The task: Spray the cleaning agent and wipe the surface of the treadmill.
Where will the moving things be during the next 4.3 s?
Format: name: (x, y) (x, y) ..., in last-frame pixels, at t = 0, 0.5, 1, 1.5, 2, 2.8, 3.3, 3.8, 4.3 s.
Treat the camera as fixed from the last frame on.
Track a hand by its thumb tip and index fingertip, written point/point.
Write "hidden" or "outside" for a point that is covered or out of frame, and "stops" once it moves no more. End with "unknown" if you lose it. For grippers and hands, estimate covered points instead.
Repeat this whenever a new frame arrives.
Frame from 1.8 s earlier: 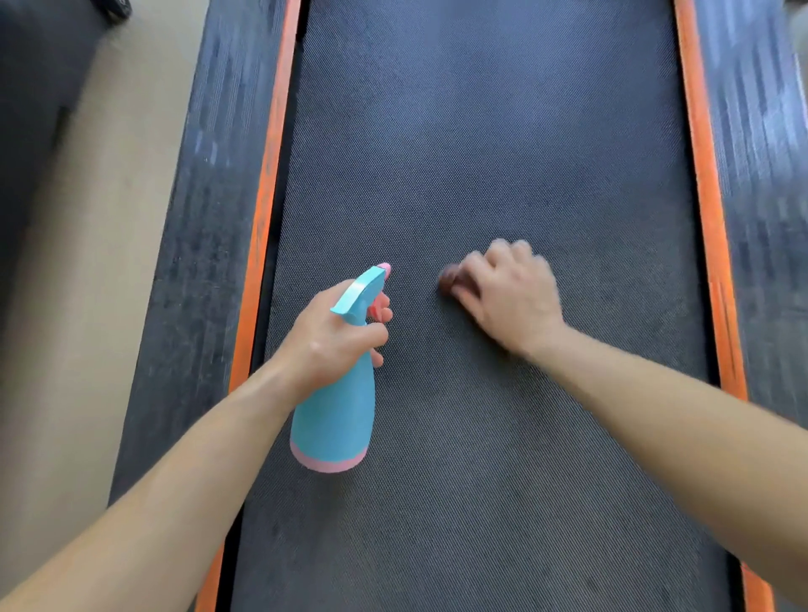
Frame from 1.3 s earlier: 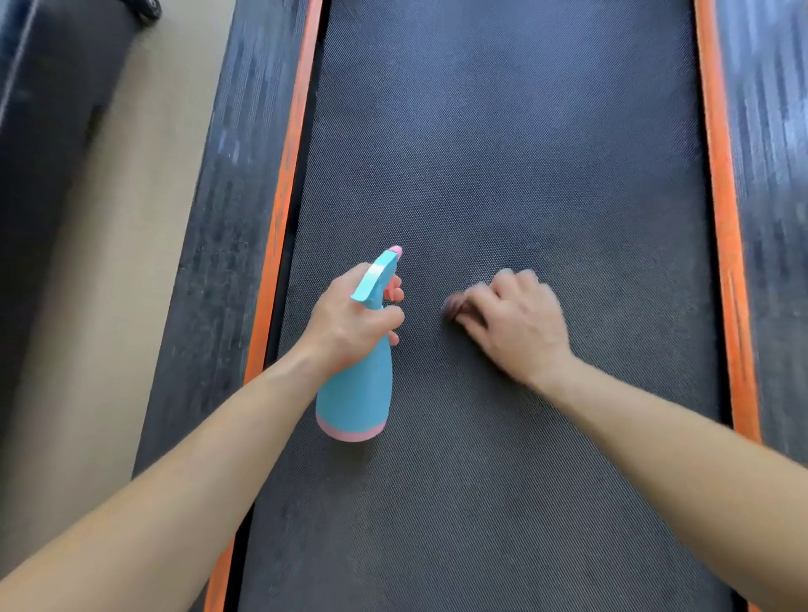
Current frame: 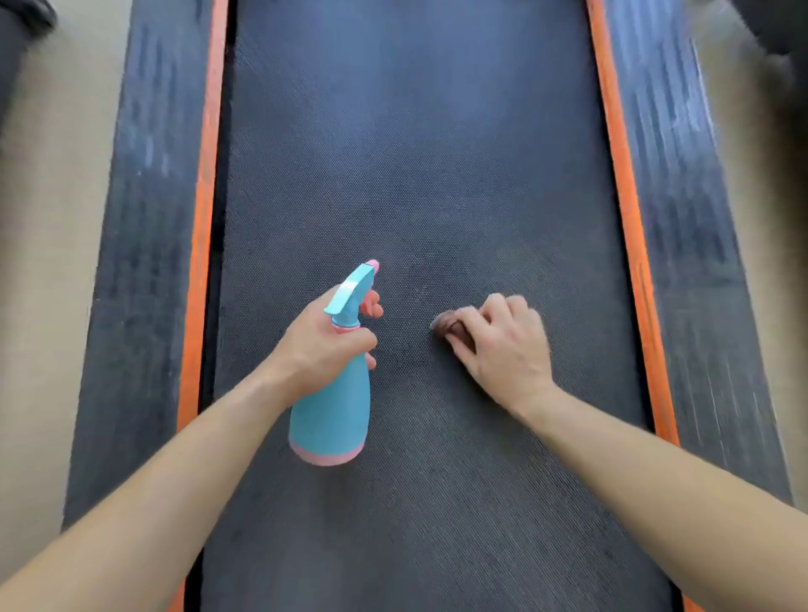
blue and pink spray bottle: (337, 391) (429, 411) (384, 404) (377, 393) (379, 386) (386, 385) (446, 366) (480, 370) (442, 357)
brown cleaning cloth: (454, 328) (540, 385) (548, 255) (529, 248) (528, 262) (509, 378) (553, 363) (556, 353) (578, 294)
left hand: (374, 340)/(387, 285) (490, 379)/(494, 354) (432, 361)/(446, 326) (420, 343)/(431, 320) (421, 337)/(436, 305) (429, 339)/(445, 311) (503, 332)/(510, 315) (540, 337)/(538, 326) (497, 316)/(504, 297)
right hand: (453, 330)/(474, 322) (535, 389)/(550, 374) (538, 255)/(562, 247) (521, 251)/(546, 244) (518, 262)/(544, 258) (504, 377)/(520, 370) (549, 365)/(565, 358) (553, 355)/(570, 351) (574, 305)/(598, 307)

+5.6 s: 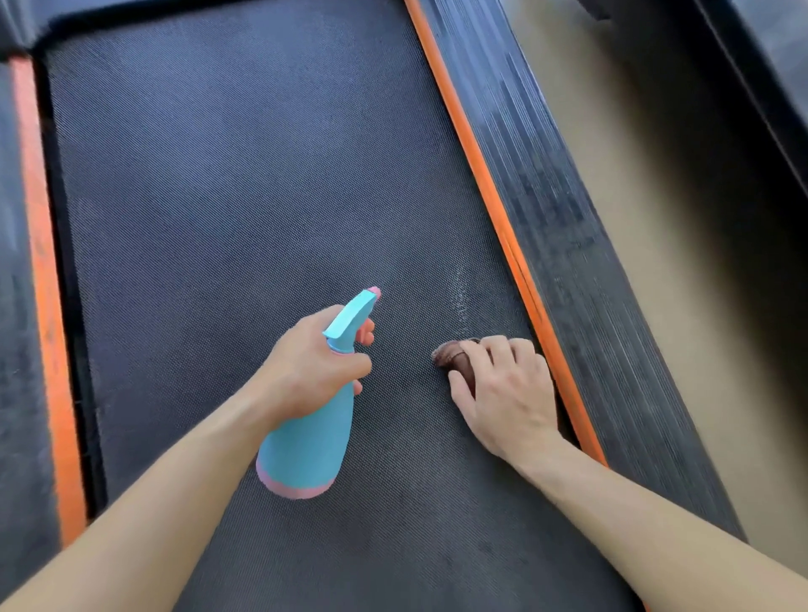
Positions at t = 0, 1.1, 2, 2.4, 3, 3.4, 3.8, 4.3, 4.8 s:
blue and pink spray bottle: (316, 423) (322, 425) (306, 423) (296, 437) (392, 502) (426, 514) (418, 522) (394, 482) (366, 491)
brown cleaning cloth: (458, 360) (460, 258) (414, 352) (400, 292) (539, 432) (506, 441) (506, 440) (476, 295) (483, 301)
left hand: (359, 366)/(372, 341) (376, 370)/(385, 342) (347, 363)/(357, 337) (338, 374)/(350, 343) (451, 446)/(459, 430) (480, 465)/(484, 440) (472, 463)/(472, 458) (435, 421)/(442, 405) (413, 433)/(421, 405)
right hand: (457, 371)/(472, 346) (479, 271)/(481, 242) (406, 361)/(420, 332) (396, 299)/(415, 282) (528, 434)/(544, 415) (505, 446)/(521, 436) (505, 448)/(523, 437) (477, 305)/(494, 292) (488, 314)/(508, 308)

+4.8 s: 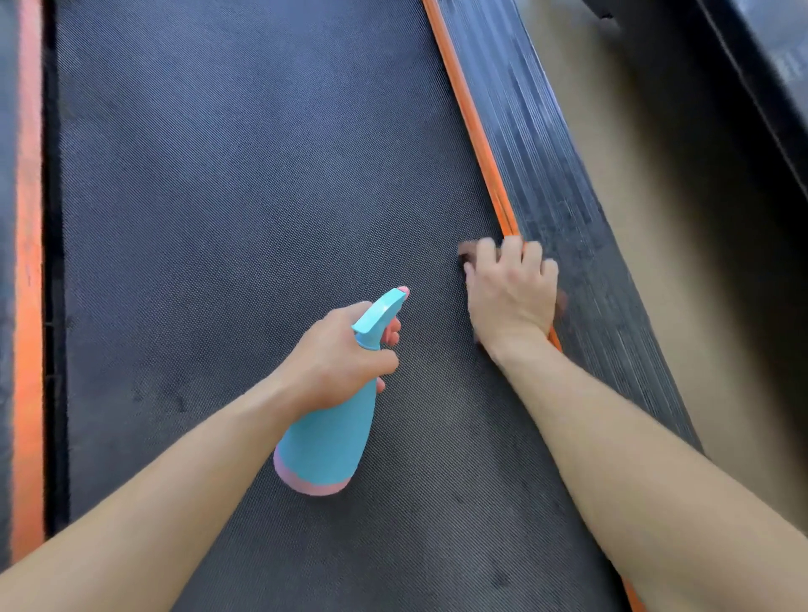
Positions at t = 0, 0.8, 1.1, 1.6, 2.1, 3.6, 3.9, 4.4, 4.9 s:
blue and pink spray bottle: (335, 418) (320, 427) (321, 439) (298, 467) (259, 548) (239, 564) (241, 542) (239, 556) (237, 557)
brown cleaning cloth: (470, 252) (452, 292) (444, 270) (400, 378) (380, 426) (381, 364) (355, 420) (358, 428) (357, 450)
left hand: (387, 363)/(398, 338) (373, 368)/(384, 347) (372, 378)/(383, 356) (348, 401)/(360, 375) (321, 475)/(329, 444) (294, 487)/(305, 456) (286, 465)/(298, 430) (289, 478)/(298, 443) (283, 476)/(287, 453)
right hand: (473, 266)/(494, 260) (460, 301)/(479, 291) (445, 280)/(463, 266) (397, 384)/(407, 367) (376, 433)/(396, 417) (383, 376)/(404, 363) (358, 424)/(376, 407) (362, 435)/(384, 417) (359, 456)/(379, 437)

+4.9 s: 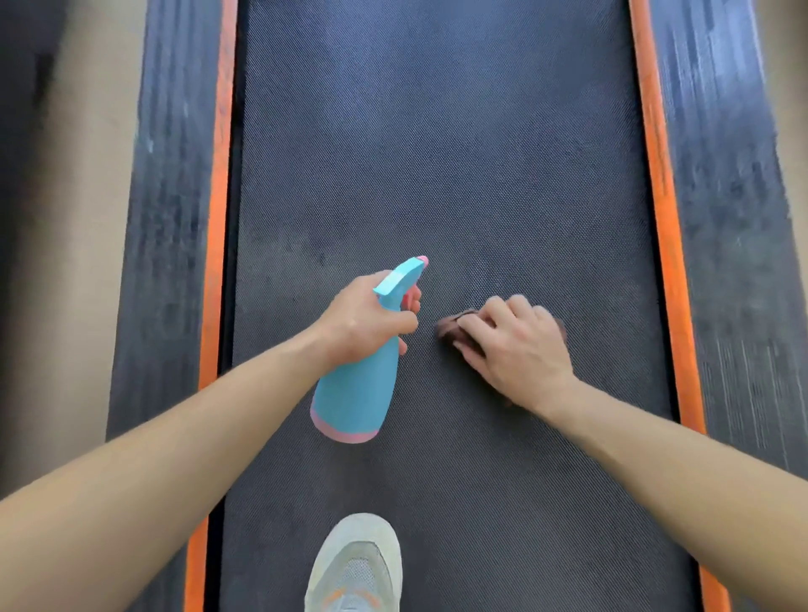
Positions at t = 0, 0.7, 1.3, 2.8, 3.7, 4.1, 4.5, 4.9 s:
blue and pink spray bottle: (361, 375) (341, 379) (334, 379) (449, 384) (453, 375) (443, 379) (435, 386) (422, 407)
brown cleaning cloth: (458, 331) (442, 230) (416, 259) (595, 309) (602, 291) (555, 370) (530, 393) (548, 332)
left hand: (404, 324)/(408, 310) (383, 326)/(390, 309) (375, 329)/(383, 310) (510, 350)/(521, 334) (516, 345)/(524, 326) (508, 350)/(514, 330) (500, 359)/(504, 344) (478, 376)/(488, 362)
right hand: (460, 334)/(479, 325) (442, 238)/(464, 223) (416, 268)/(436, 253) (598, 324)/(621, 323) (605, 300)/(626, 298) (556, 373)/(573, 364) (536, 402)/(550, 388) (550, 341)/(569, 328)

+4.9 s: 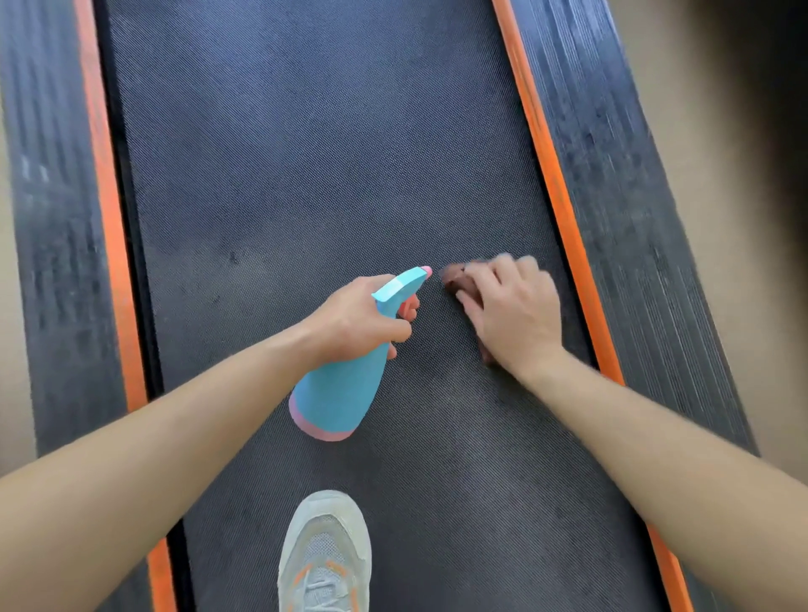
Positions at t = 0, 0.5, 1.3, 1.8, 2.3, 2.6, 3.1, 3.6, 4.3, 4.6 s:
blue and pink spray bottle: (347, 374) (357, 377) (228, 429) (201, 446) (166, 432) (168, 431) (179, 431) (181, 414) (156, 440) (145, 455)
brown cleaning cloth: (462, 281) (477, 275) (332, 300) (327, 322) (233, 250) (247, 298) (290, 340) (291, 348) (225, 294) (237, 355)
left hand: (396, 333)/(404, 318) (406, 337)/(415, 325) (259, 372)/(273, 343) (228, 378)/(231, 372) (180, 363)/(185, 330) (177, 362)/(181, 331) (188, 361)/(193, 327) (190, 348)/(195, 313) (162, 373)/(169, 346) (158, 383)/(162, 364)
right hand: (465, 289)/(480, 273) (480, 284)/(497, 270) (334, 304)/(345, 283) (330, 328)/(340, 305) (237, 259)/(254, 242) (253, 304)/(263, 282) (292, 343)/(302, 322) (294, 351)/(303, 329) (228, 297)/(241, 275) (245, 356)/(254, 334)

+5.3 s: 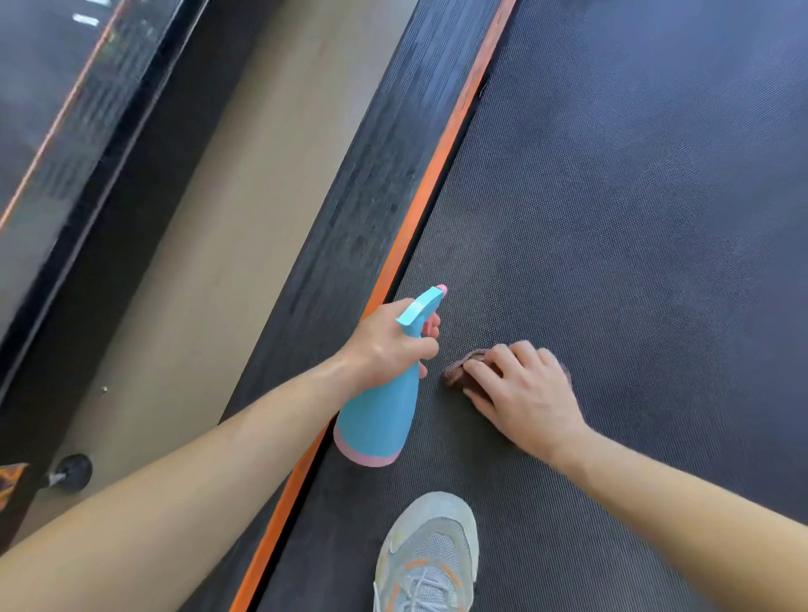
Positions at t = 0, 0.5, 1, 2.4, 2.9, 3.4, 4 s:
blue and pink spray bottle: (384, 397) (364, 398) (361, 364) (350, 354) (346, 355) (341, 366) (360, 360)
brown cleaning cloth: (463, 376) (475, 254) (432, 292) (409, 312) (401, 319) (407, 339) (442, 383)
left hand: (426, 347)/(430, 335) (407, 345)/(411, 330) (402, 308)/(407, 282) (388, 299)/(393, 281) (379, 301)/(390, 277) (376, 313)/(385, 280) (398, 306)/(410, 255)
right hand: (472, 384)/(482, 365) (475, 262)/(496, 249) (440, 299)/(456, 284) (416, 317)/(420, 299) (413, 325)/(421, 309) (420, 344)/(426, 326) (450, 390)/(453, 368)

